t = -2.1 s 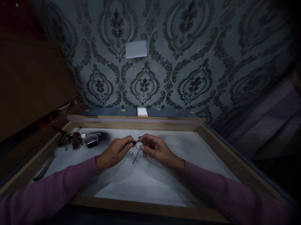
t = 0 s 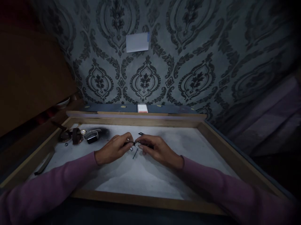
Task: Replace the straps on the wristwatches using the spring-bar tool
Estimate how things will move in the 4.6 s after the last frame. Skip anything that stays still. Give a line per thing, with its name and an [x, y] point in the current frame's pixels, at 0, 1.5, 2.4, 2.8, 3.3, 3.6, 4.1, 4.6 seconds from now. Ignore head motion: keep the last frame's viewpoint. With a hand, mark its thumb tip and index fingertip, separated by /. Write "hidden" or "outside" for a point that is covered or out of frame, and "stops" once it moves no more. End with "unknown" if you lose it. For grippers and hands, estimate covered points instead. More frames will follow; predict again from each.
wristwatch with black strap: [138, 144] [138, 147] [141, 151] [142, 147] [140, 145] [141, 147] [141, 148] [142, 145]
left hand: [133, 144]/[131, 146] [134, 146]/[132, 150] [133, 142]/[137, 145] [130, 136]/[135, 135] [135, 143]/[133, 144] [134, 144]/[132, 148] [133, 147]/[133, 149] [132, 142]/[131, 144]
right hand: [138, 146]/[134, 145] [138, 148]/[138, 149] [139, 146]/[138, 147] [139, 144]/[140, 144] [135, 146]/[138, 147] [134, 147]/[137, 149] [136, 149]/[138, 151] [138, 144]/[139, 148]

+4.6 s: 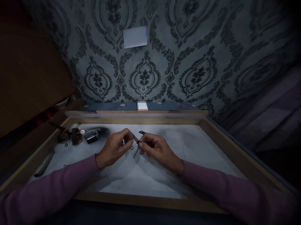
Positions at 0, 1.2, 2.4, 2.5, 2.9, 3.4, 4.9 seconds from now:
left hand: [132, 141]/[131, 144] [136, 137]/[136, 134] [139, 144]/[137, 141] [139, 145]/[137, 141] [140, 147]/[136, 141] [141, 149]/[137, 143] [142, 149]/[137, 144]
right hand: [138, 144]/[140, 147] [139, 140]/[141, 143] [138, 143]/[141, 146] [138, 144]/[141, 146] [139, 145]/[141, 147] [138, 146]/[139, 149] [138, 146]/[142, 141]

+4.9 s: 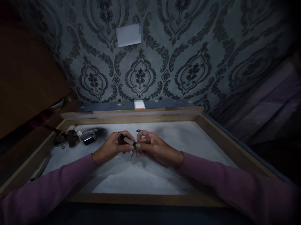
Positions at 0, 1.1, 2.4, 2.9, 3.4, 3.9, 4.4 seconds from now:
left hand: [138, 148]/[134, 143] [134, 146]/[131, 146] [134, 150]/[133, 148] [132, 151]/[133, 148] [133, 146]/[131, 145] stops
right hand: [134, 145]/[139, 140] [132, 146]/[135, 145] [135, 149]/[137, 147] [135, 147]/[137, 145] [133, 147]/[136, 146] [133, 149]/[137, 148] [135, 146]/[138, 146]

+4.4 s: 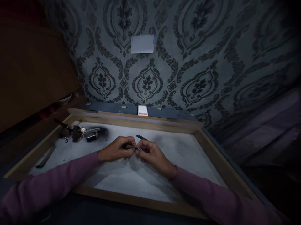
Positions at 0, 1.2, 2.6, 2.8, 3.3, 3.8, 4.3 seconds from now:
wristwatch with black strap: [138, 149] [135, 151] [135, 160] [135, 164] [134, 168] stops
left hand: [132, 153]/[133, 152] [130, 144]/[130, 142] [133, 148]/[133, 150] [134, 151]/[133, 152] [134, 154]/[132, 158] [135, 158]/[133, 161] [135, 158]/[132, 156]
right hand: [134, 151]/[137, 151] [136, 149]/[134, 143] [149, 148]/[148, 144] [148, 154]/[146, 149] [142, 156]/[142, 158] [139, 160]/[138, 161] [139, 160]/[136, 156]

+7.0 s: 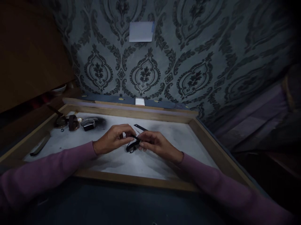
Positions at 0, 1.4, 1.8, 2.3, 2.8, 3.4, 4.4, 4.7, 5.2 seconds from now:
left hand: [134, 138]/[136, 138] [134, 144]/[140, 140] [135, 143]/[140, 140] [135, 143]/[141, 142] [136, 147]/[137, 143] [134, 141]/[131, 144] [135, 145]/[129, 148] [133, 146]/[129, 149] [133, 144]/[129, 145]

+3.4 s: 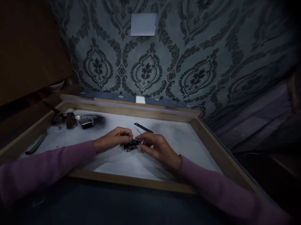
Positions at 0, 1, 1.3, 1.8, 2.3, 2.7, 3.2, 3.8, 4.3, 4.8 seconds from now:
wristwatch with black strap: [130, 147] [132, 147] [132, 147] [132, 146] [133, 141] [135, 135] [134, 137] [132, 140] stops
left hand: [134, 140]/[131, 143] [134, 145]/[128, 148] [133, 146]/[129, 149] [133, 144]/[129, 145] [136, 138]/[135, 135] [132, 129]/[131, 124] [137, 134]/[135, 134] [138, 138]/[136, 135] [136, 139]/[133, 141] [136, 139]/[134, 141]
right hand: [137, 145]/[134, 142] [135, 148]/[135, 146] [135, 148]/[134, 146] [134, 146]/[135, 145] [137, 143]/[138, 136] [139, 136]/[142, 132] [140, 135]/[142, 130] [137, 134]/[141, 133] [137, 138]/[137, 135] [137, 138]/[137, 136]

